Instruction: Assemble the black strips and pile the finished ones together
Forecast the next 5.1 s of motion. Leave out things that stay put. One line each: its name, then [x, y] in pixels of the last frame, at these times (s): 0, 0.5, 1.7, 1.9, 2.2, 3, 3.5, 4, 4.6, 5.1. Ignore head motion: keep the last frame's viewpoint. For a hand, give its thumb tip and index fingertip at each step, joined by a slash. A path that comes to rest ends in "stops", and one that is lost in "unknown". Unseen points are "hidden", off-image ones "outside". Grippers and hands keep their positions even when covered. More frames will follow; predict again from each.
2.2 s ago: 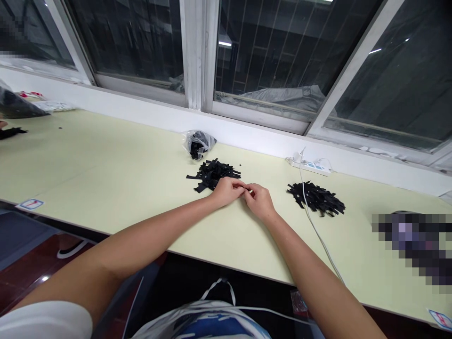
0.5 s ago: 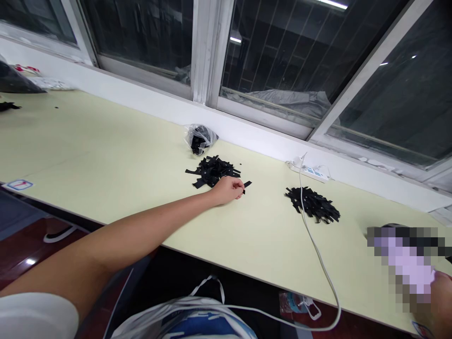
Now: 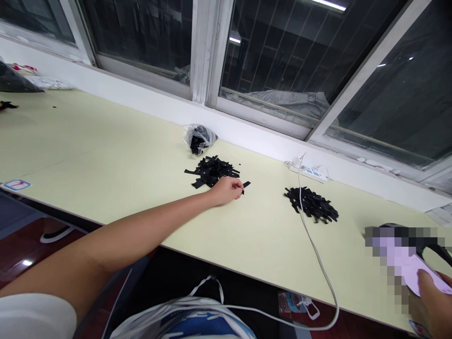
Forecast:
black fabric strip: [246, 186] [245, 185] [242, 185] [241, 186] [242, 187] [247, 184] [259, 179] [257, 179] [253, 180] [246, 182]
left hand: [239, 193]/[243, 193] [240, 193]/[243, 193] [240, 190]/[244, 188] [238, 189]/[244, 190] [238, 190]/[244, 192] [245, 189]/[244, 191] [244, 191]/[245, 193] [246, 194]/[247, 192] [245, 189]/[248, 190] [245, 185]/[244, 185]

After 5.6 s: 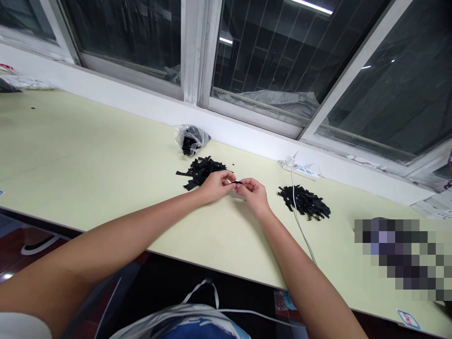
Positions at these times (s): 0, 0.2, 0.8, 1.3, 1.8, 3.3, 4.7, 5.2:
left hand: [237, 186]/[235, 182] [236, 184]/[235, 182] [234, 183]/[236, 183] [233, 183]/[235, 183] [233, 180]/[235, 181] [231, 180]/[234, 182] [234, 190]/[237, 193] [234, 190]/[235, 192]
right hand: [238, 185]/[239, 184] [238, 185]/[240, 183] [238, 185]/[237, 182] [239, 185]/[236, 183] [239, 185]/[237, 183] [249, 198]/[248, 201] [240, 188]/[241, 188] [237, 191]/[239, 190]

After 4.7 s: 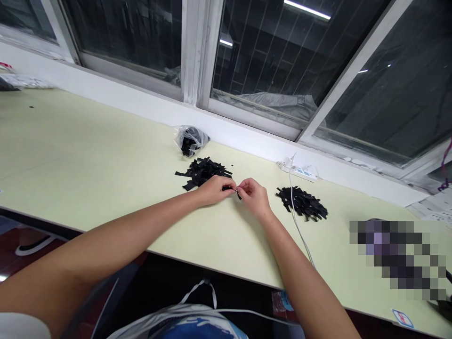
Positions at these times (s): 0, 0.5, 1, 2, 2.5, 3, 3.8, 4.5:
black fabric strip: [233, 189] [231, 189] [233, 188] [234, 188] [309, 196] hidden hidden hidden
left hand: [233, 191]/[235, 194] [232, 191]/[234, 193] [232, 191]/[233, 192] [234, 189]/[236, 188] [234, 190]/[235, 192] [234, 189]/[235, 191] [220, 181]/[222, 186] [235, 181]/[239, 183]
right hand: [238, 189]/[240, 189] [236, 192]/[237, 191] [233, 191]/[239, 187] [238, 185]/[239, 187] [304, 193]/[303, 194] [310, 194]/[314, 193] [263, 183]/[262, 178] [239, 182]/[234, 183]

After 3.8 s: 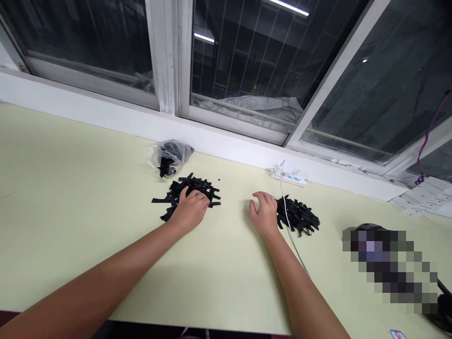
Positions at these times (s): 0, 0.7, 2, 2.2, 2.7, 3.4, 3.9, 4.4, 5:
left hand: [207, 204]/[210, 209] [223, 207]/[227, 208] [225, 217]/[233, 218] [225, 217]/[232, 220] [227, 212]/[232, 198] [224, 215]/[228, 218] [225, 213]/[228, 218] stops
right hand: [254, 201]/[252, 196] [226, 210]/[222, 208] [232, 216]/[225, 219] [233, 218]/[224, 221] [234, 208]/[231, 206] [233, 217]/[225, 220] [232, 218]/[226, 222] [232, 217]/[226, 220] [233, 213]/[231, 218]

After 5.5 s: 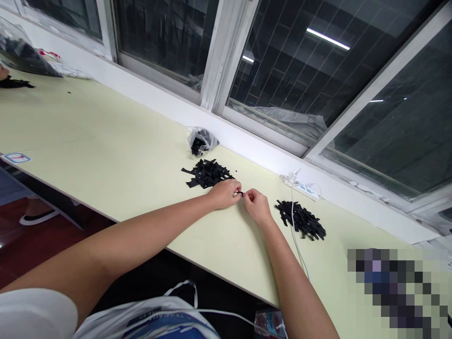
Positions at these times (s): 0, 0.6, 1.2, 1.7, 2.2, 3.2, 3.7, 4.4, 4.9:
black fabric strip: [241, 193] [248, 189] [245, 191] [239, 189] [238, 187] [240, 186] [241, 187] [240, 186] [242, 183]
left hand: [239, 194]/[239, 193] [244, 188]/[248, 190] [245, 193]/[246, 194] [242, 191]/[244, 192] [242, 191]/[244, 188] [243, 189]/[242, 189] [243, 188]/[243, 189] [244, 188]/[245, 188] [246, 186]/[245, 188]
right hand: [245, 194]/[245, 199] [251, 189]/[249, 192] [249, 191]/[246, 192] [246, 192]/[243, 191] [245, 191]/[242, 191] [246, 189]/[244, 189] [247, 189]/[246, 190] [247, 188]/[249, 191] [248, 189]/[249, 192]

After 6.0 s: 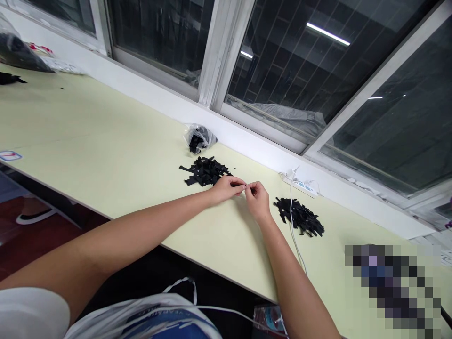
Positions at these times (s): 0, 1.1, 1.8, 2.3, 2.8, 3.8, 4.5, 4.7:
black fabric strip: [239, 185] [244, 182] [243, 183] [242, 184] [245, 182] [248, 178] stops
left hand: [246, 188]/[248, 187] [244, 183]/[243, 184] [244, 184]/[242, 185] [242, 187]/[245, 187] [243, 182]/[245, 184] [246, 179]/[254, 176] [240, 176]/[244, 180] [240, 177]/[244, 181]
right hand: [246, 187]/[246, 190] [247, 184]/[250, 183] [247, 185]/[249, 183] [246, 187]/[247, 184] [249, 185]/[249, 181] [253, 187]/[249, 184] [241, 190]/[241, 186] [238, 194]/[236, 195]

